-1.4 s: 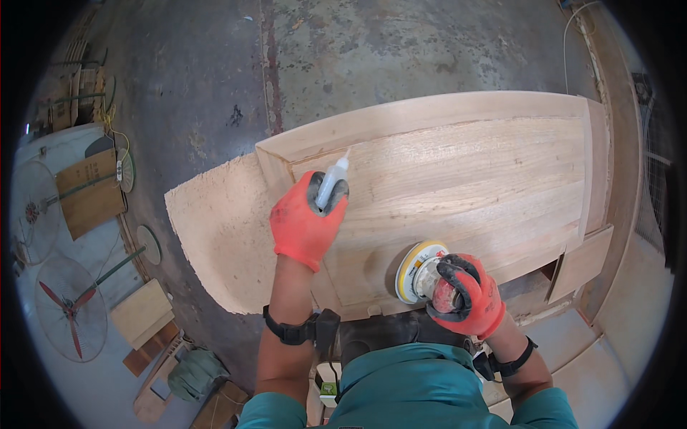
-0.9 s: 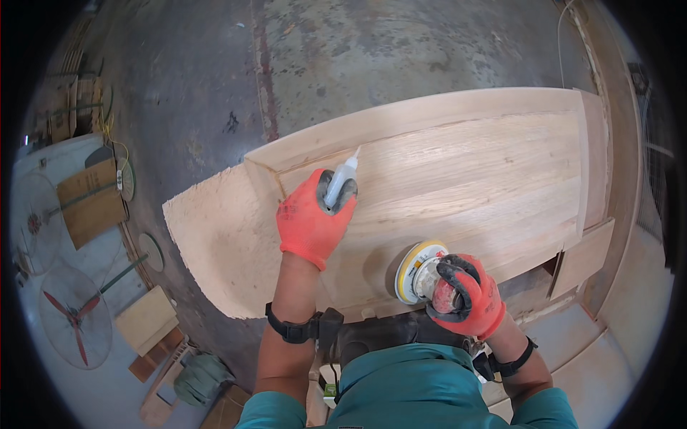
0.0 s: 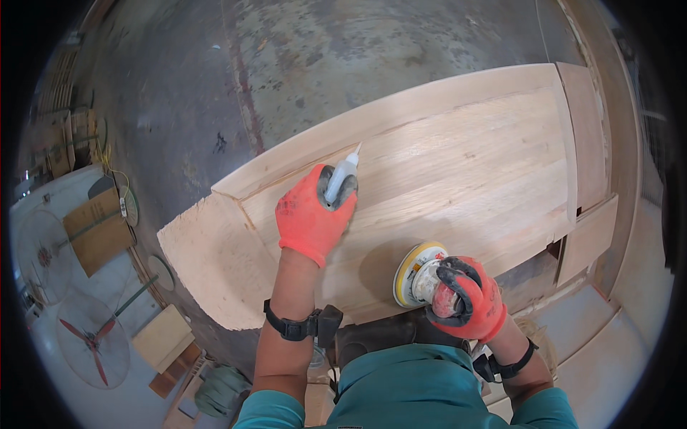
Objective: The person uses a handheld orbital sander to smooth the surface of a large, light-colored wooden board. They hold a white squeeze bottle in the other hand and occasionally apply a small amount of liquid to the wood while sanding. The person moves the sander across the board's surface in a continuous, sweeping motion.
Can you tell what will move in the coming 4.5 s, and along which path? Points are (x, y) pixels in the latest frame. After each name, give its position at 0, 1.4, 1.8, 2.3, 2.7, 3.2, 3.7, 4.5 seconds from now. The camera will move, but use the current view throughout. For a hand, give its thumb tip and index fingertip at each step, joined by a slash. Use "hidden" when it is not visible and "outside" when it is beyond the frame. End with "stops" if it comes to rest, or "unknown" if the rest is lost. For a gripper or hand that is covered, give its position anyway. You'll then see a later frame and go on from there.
orbital sander with yellow-edged pad: (428, 280) (488, 263) (500, 262) (514, 259) (515, 261) (533, 164) (528, 157) (507, 227)
white squeeze bottle: (341, 177) (425, 137) (455, 125) (483, 151) (478, 158) (436, 147) (378, 173) (371, 168)
left hand: (350, 196)/(328, 176) (434, 155)/(415, 138) (456, 139)/(445, 123) (482, 165)/(477, 146) (474, 173)/(471, 153) (436, 164)/(429, 145) (375, 187)/(370, 171) (369, 174)/(369, 162)
right hand: (432, 309)/(442, 272) (481, 295)/(506, 253) (492, 296)/(515, 254) (503, 291)/(531, 250) (505, 291)/(532, 251) (529, 189)/(546, 145) (526, 179)/(543, 135) (499, 247)/(522, 212)

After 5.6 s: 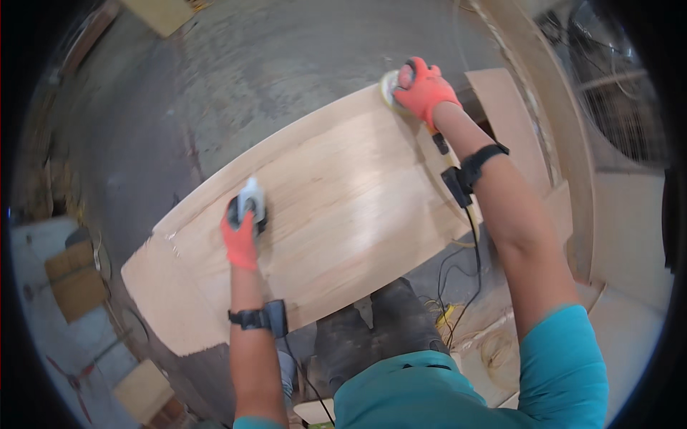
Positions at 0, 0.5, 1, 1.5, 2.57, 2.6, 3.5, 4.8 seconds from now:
orbital sander with yellow-edged pad: (399, 86) (268, 144) (209, 183) (183, 228) (178, 195) (180, 192) (227, 294) (206, 190)
white squeeze bottle: (251, 199) (247, 259) (192, 316) (200, 308) (205, 303) (205, 303) (202, 306) (195, 313)
left hand: (249, 210)/(245, 197) (245, 268)/(238, 256) (191, 320)/(193, 312) (199, 315)/(197, 308) (209, 313)/(200, 303) (209, 313)/(200, 303) (202, 314)/(199, 305) (194, 319)/(194, 307)
right hand: (398, 93)/(413, 64) (267, 149)/(270, 111) (209, 189)/(204, 154) (187, 237)/(178, 211) (178, 201)/(170, 170) (180, 200)/(173, 167) (239, 302)/(215, 283) (208, 196)/(205, 170)

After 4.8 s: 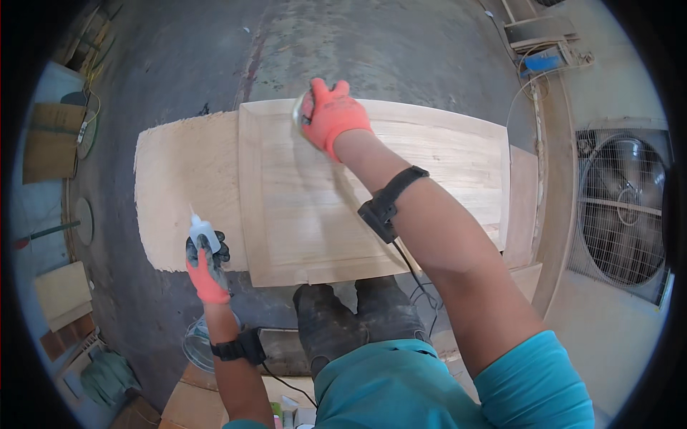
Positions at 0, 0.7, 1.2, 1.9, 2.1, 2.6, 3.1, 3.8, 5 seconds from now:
orbital sander with yellow-edged pad: (308, 113) (452, 120) (492, 157) (464, 241) (436, 245) (482, 234) (494, 277) (482, 278) (481, 246)
white squeeze bottle: (203, 234) (329, 186) (346, 173) (353, 172) (354, 171) (344, 167) (436, 245) (442, 249) (442, 237)
left hand: (201, 241)/(203, 227) (331, 190)/(327, 180) (349, 175)/(345, 169) (356, 172)/(353, 166) (357, 171)/(354, 165) (347, 171)/(343, 162) (436, 255)/(430, 237) (443, 262)/(438, 243) (440, 249)/(439, 232)
right hand: (309, 120)/(318, 95) (452, 123)/(465, 110) (492, 164)/(504, 147) (458, 253)/(475, 230) (426, 264)/(439, 236) (476, 248)/(492, 225) (491, 284)/(507, 268) (479, 291)/(495, 269) (477, 266)/(485, 238)

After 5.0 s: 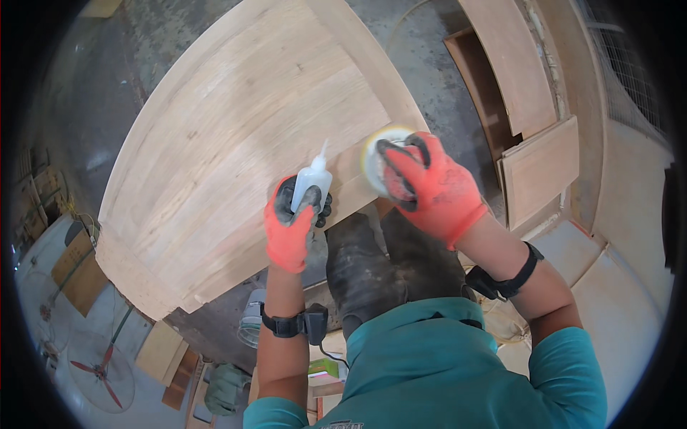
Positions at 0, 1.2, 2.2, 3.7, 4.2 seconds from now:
orbital sander with yellow-edged pad: (391, 165) (451, 213) (455, 211) (422, 158) (472, 178)
white squeeze bottle: (312, 184) (377, 185) (373, 183) (302, 167) (312, 167)
left hand: (310, 206)/(308, 178) (375, 204)/(367, 177) (373, 199)/(361, 177) (304, 175)/(303, 160) (312, 171)/(310, 161)
right hand: (403, 197)/(384, 152) (454, 238)/(465, 194) (458, 238)/(466, 193) (423, 193)/(415, 150) (469, 208)/(482, 165)

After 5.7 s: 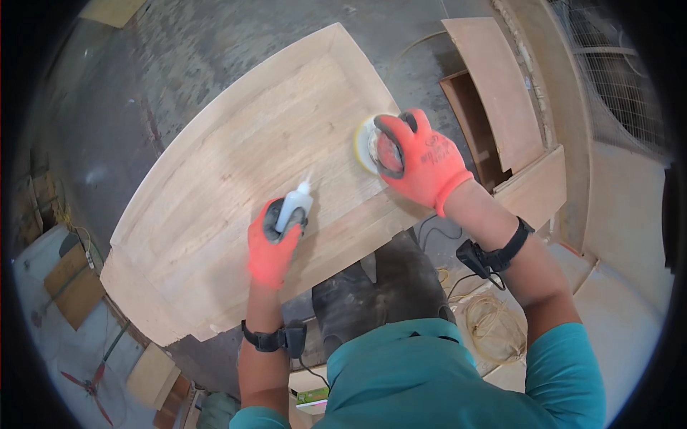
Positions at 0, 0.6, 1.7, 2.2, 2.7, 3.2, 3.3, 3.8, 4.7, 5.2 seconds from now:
orbital sander with yellow-edged pad: (380, 147) (398, 232) (403, 216) (387, 168) (385, 172) (369, 201) (361, 187) (360, 205) (376, 129) (350, 143)
white squeeze bottle: (295, 207) (330, 201) (343, 194) (292, 213) (290, 211) (289, 216) (288, 216) (288, 217) (285, 222) (283, 221)
left hand: (297, 224)/(289, 203) (334, 218)/(319, 197) (346, 211)/(331, 193) (289, 222)/(288, 210) (291, 230)/(286, 208) (291, 231)/(288, 211) (290, 231)/(286, 211) (289, 236)/(285, 213) (284, 231)/(283, 216) (279, 226)/(280, 215)
right hand: (390, 168)/(383, 138) (412, 255)/(398, 223) (414, 243)/(406, 199) (399, 191)/(381, 154) (399, 202)/(379, 162) (385, 223)/(358, 190) (380, 218)/(354, 183) (376, 229)/(349, 199) (390, 141)/(375, 106) (363, 160)/(343, 131)

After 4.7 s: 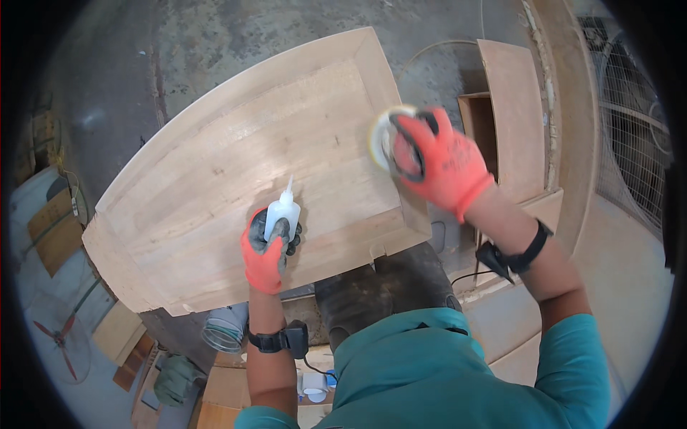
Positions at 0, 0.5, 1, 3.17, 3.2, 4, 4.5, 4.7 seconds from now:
orbital sander with yellow-edged pad: (396, 144) (366, 153) (365, 145) (416, 242) (416, 242) (391, 180) (386, 159) (375, 144)
white squeeze bottle: (282, 216) (280, 215) (278, 213) (337, 165) (337, 165) (290, 204) stops
left hand: (280, 226)/(280, 209) (276, 221)/(278, 208) (278, 218)/(278, 206) (346, 180)/(329, 168) (344, 180)/(329, 167) (290, 222)/(283, 199) stops
right hand: (407, 159)/(401, 122) (375, 173)/(362, 139) (372, 160)/(357, 129) (430, 266)/(426, 237) (430, 265)/(426, 236) (402, 203)/(381, 166) (401, 181)/(379, 137) (395, 177)/(371, 136)

